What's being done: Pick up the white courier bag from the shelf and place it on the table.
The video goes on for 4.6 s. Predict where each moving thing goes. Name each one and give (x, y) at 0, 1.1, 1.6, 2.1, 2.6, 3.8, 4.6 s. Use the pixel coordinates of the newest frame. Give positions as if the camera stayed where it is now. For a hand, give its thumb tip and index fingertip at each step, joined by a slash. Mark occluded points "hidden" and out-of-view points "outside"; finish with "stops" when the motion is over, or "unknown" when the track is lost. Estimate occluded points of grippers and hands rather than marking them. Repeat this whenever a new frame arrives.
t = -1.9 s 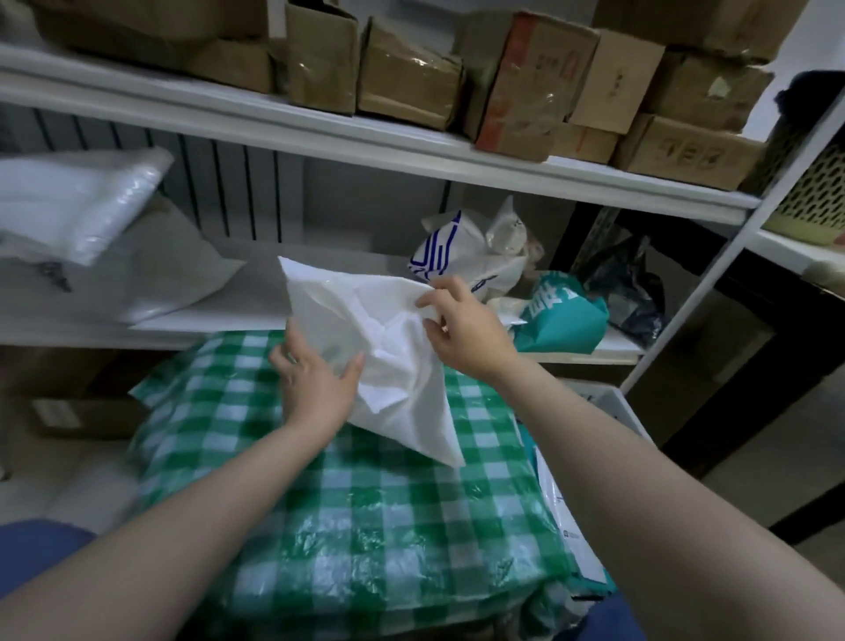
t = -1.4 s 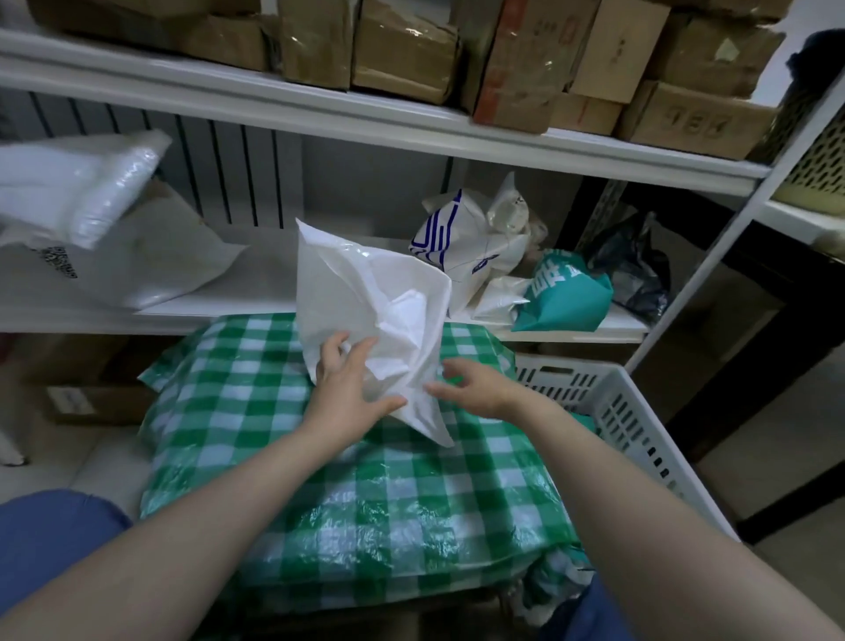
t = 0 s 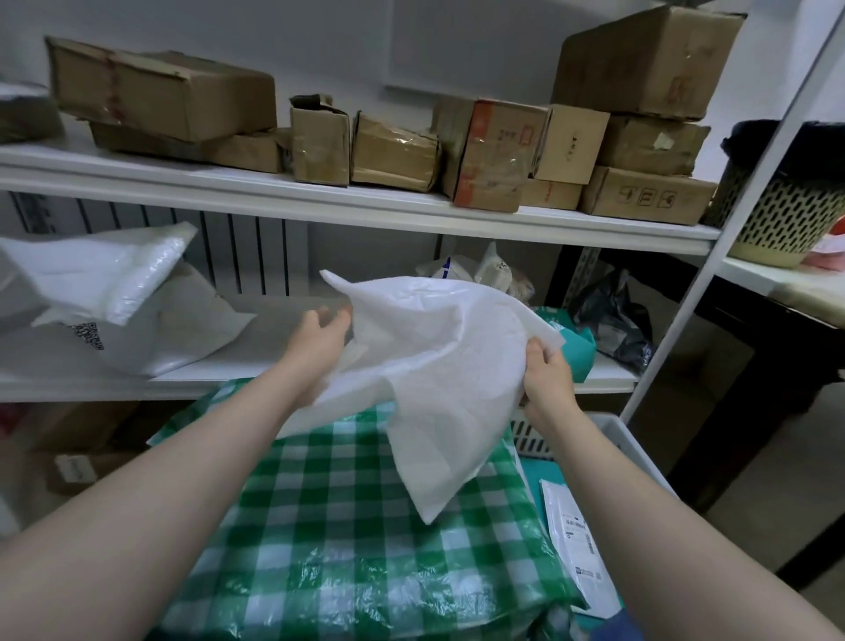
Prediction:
white courier bag: (436, 370) (392, 414) (390, 424) (384, 463) (369, 460) stops
left hand: (347, 299)/(334, 307) (300, 400)/(304, 404) (289, 399)/(279, 383) (325, 392)/(301, 363) (379, 436)/(366, 402) (376, 452)/(362, 417) (370, 428)/(356, 394)
right hand: (533, 338)/(522, 341) (477, 423)/(470, 452) (501, 403)/(503, 420) (441, 408)/(469, 385) (390, 437)/(407, 408) (385, 452)/(404, 421) (388, 431)/(409, 398)

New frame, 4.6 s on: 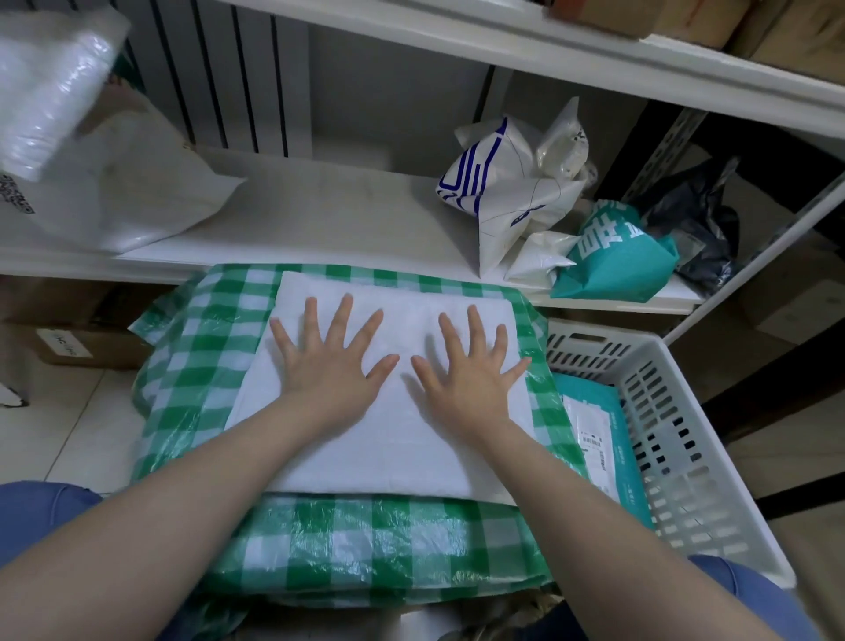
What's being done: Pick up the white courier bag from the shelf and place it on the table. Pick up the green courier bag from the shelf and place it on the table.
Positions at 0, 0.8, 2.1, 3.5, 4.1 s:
green courier bag with white lettering: (615, 256) (615, 256) (615, 256) (691, 255) (579, 261)
left hand: (395, 350)/(376, 303) (381, 341)/(362, 309) (468, 352)/(451, 311) (518, 317)/(497, 286) (485, 243)/(450, 227)
right hand: (416, 354)/(444, 313) (408, 347)/(430, 319) (509, 330)/(529, 326) (695, 313)/(704, 313) (672, 315)/(708, 344)

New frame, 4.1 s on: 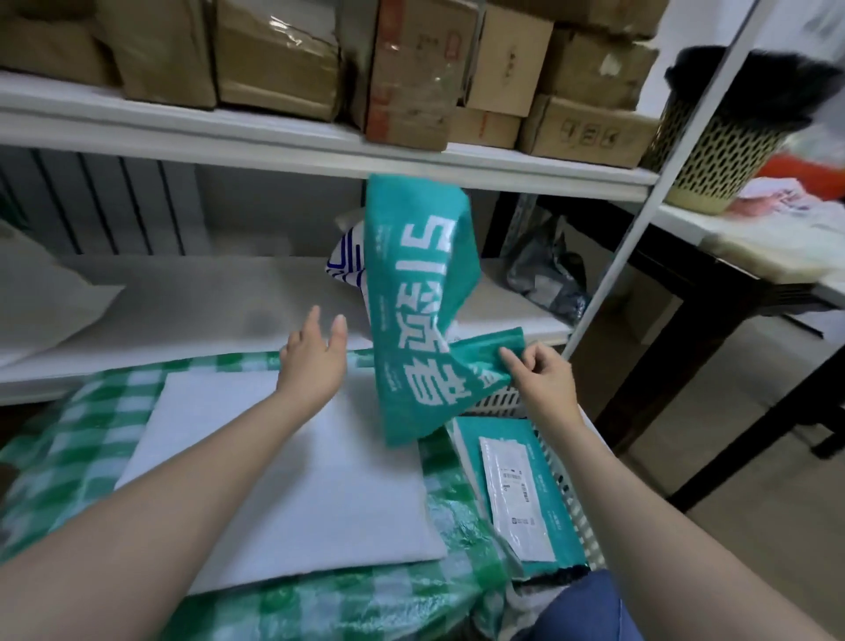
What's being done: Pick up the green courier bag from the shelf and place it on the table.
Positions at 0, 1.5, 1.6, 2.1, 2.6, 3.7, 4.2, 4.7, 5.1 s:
green courier bag with white lettering: (425, 317) (339, 355) (337, 345) (349, 338) (326, 330) (283, 466) stops
left hand: (337, 316)/(312, 305) (271, 295)/(251, 313) (260, 294)/(245, 315) (248, 310)/(240, 332) (185, 288)/(190, 310) (263, 427)/(241, 390) (264, 434)/(240, 395) (265, 437)/(241, 398) (265, 440)/(242, 403)
right hand: (503, 350)/(528, 369) (400, 320)/(397, 315) (417, 308)/(413, 303) (457, 281)/(450, 285) (470, 271)/(456, 286) (306, 423)/(330, 387) (307, 431)/(330, 392) (305, 435)/(330, 396) (306, 437)/(330, 399)

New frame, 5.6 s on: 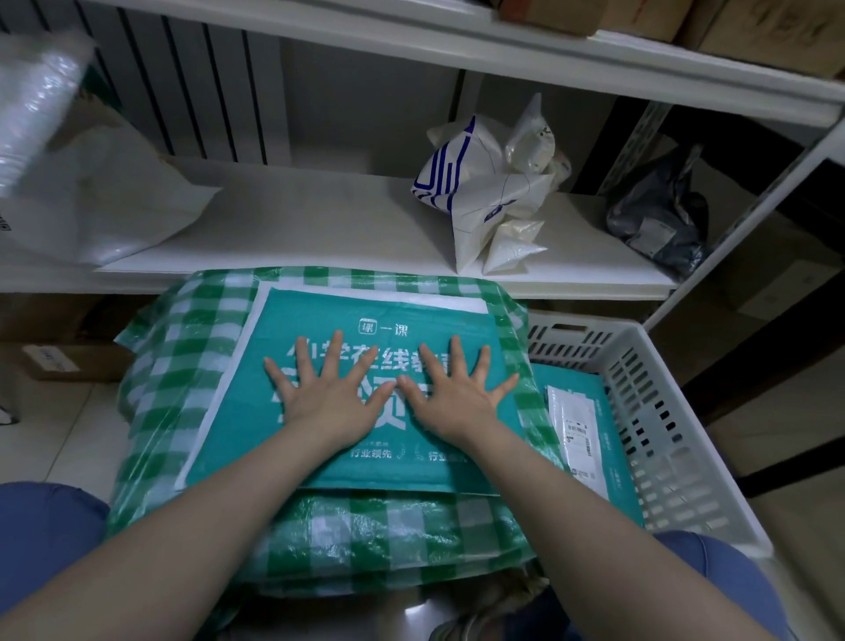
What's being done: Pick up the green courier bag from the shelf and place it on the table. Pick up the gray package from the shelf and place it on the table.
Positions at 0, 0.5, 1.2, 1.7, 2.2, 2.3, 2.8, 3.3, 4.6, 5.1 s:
white courier bag: (374, 293) (374, 293) (374, 293) (407, 464) (537, 416) (551, 424) (553, 424) (540, 421) (533, 414) (533, 414)
green courier bag with white lettering: (366, 387) (366, 387) (371, 387) (379, 369) (586, 342) (603, 369) (619, 428) (599, 452) (588, 436) (588, 436)
gray plastic package with shipping label: (657, 214) (657, 214) (657, 214) (657, 214) (657, 214) (657, 214) (657, 214) (657, 214) (653, 209) (661, 232)
left hand: (395, 377)/(375, 337) (393, 383)/(373, 341) (328, 361)/(286, 341) (322, 336)/(266, 325) (516, 334)/(486, 297) (535, 361)/(512, 321) (529, 372)/(504, 356) (531, 355)/(505, 333) (548, 306)/(560, 273) (582, 303)/(575, 251)
right hand: (398, 373)/(421, 340) (400, 381)/(422, 344) (479, 368)/(493, 378) (483, 368)/(485, 339) (651, 420)/(662, 409) (665, 444)/(675, 435) (640, 477)/(657, 500) (596, 449)/(598, 453) (658, 275)/(669, 267) (700, 271)/(700, 257)

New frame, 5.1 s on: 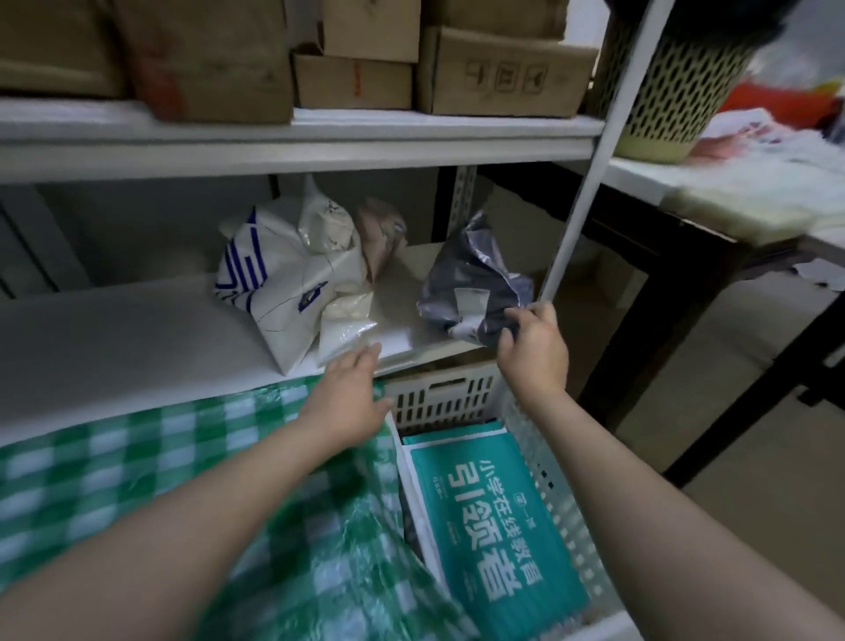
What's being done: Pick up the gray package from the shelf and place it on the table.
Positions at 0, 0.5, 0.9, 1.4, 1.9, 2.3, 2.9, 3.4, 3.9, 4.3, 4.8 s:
gray plastic package with shipping label: (473, 284) (405, 375) (201, 469) (99, 557) (39, 572) (72, 512) (80, 585) (73, 600) (26, 607) stops
left hand: (394, 392)/(377, 333) (275, 346)/(227, 319) (2, 359)/(37, 376) outside outside outside outside outside (68, 591)/(55, 518) (67, 610)/(57, 528) (72, 607)/(63, 530)
right hand: (505, 325)/(506, 308) (551, 297)/(523, 285) (365, 307)/(360, 296) (281, 378)/(284, 379) (194, 568)/(188, 595) (223, 517)/(207, 541) (304, 540)/(297, 559) (303, 560)/(318, 530) (86, 597)/(144, 506) (107, 595)/(153, 505) (112, 593)/(152, 509)

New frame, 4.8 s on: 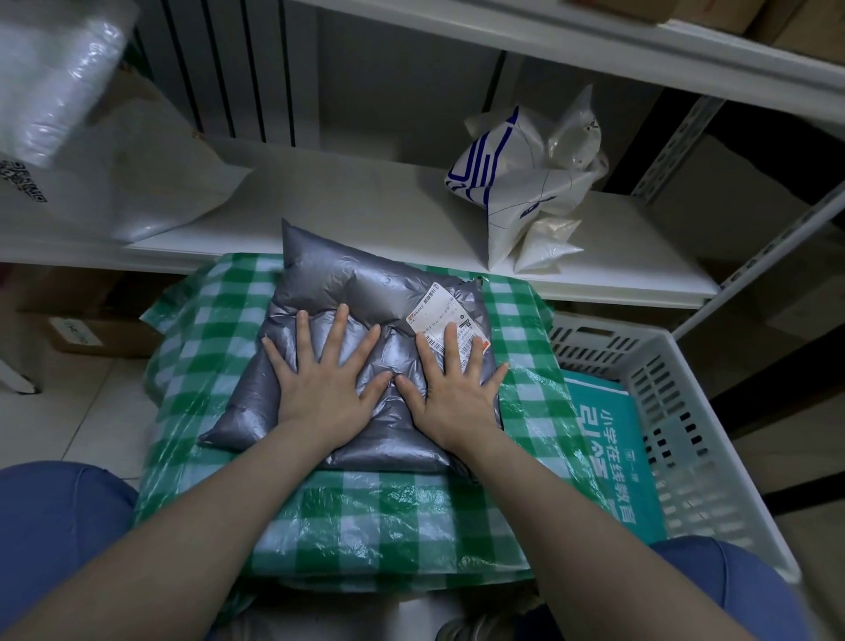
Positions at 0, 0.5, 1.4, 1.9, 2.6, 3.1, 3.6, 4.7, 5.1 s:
left hand: (389, 369)/(373, 320) (389, 368)/(373, 321) (390, 367)/(375, 323) (390, 368)/(374, 325) (389, 369)/(375, 328) (393, 313)/(377, 264) (389, 319)/(377, 285) stops
right hand: (400, 373)/(420, 330) (401, 373)/(420, 332) (398, 374)/(417, 337) (398, 374)/(417, 336) (398, 375)/(415, 337) (400, 309)/(426, 274) (395, 322)/(415, 293) (393, 324)/(413, 299) (392, 323)/(413, 300)

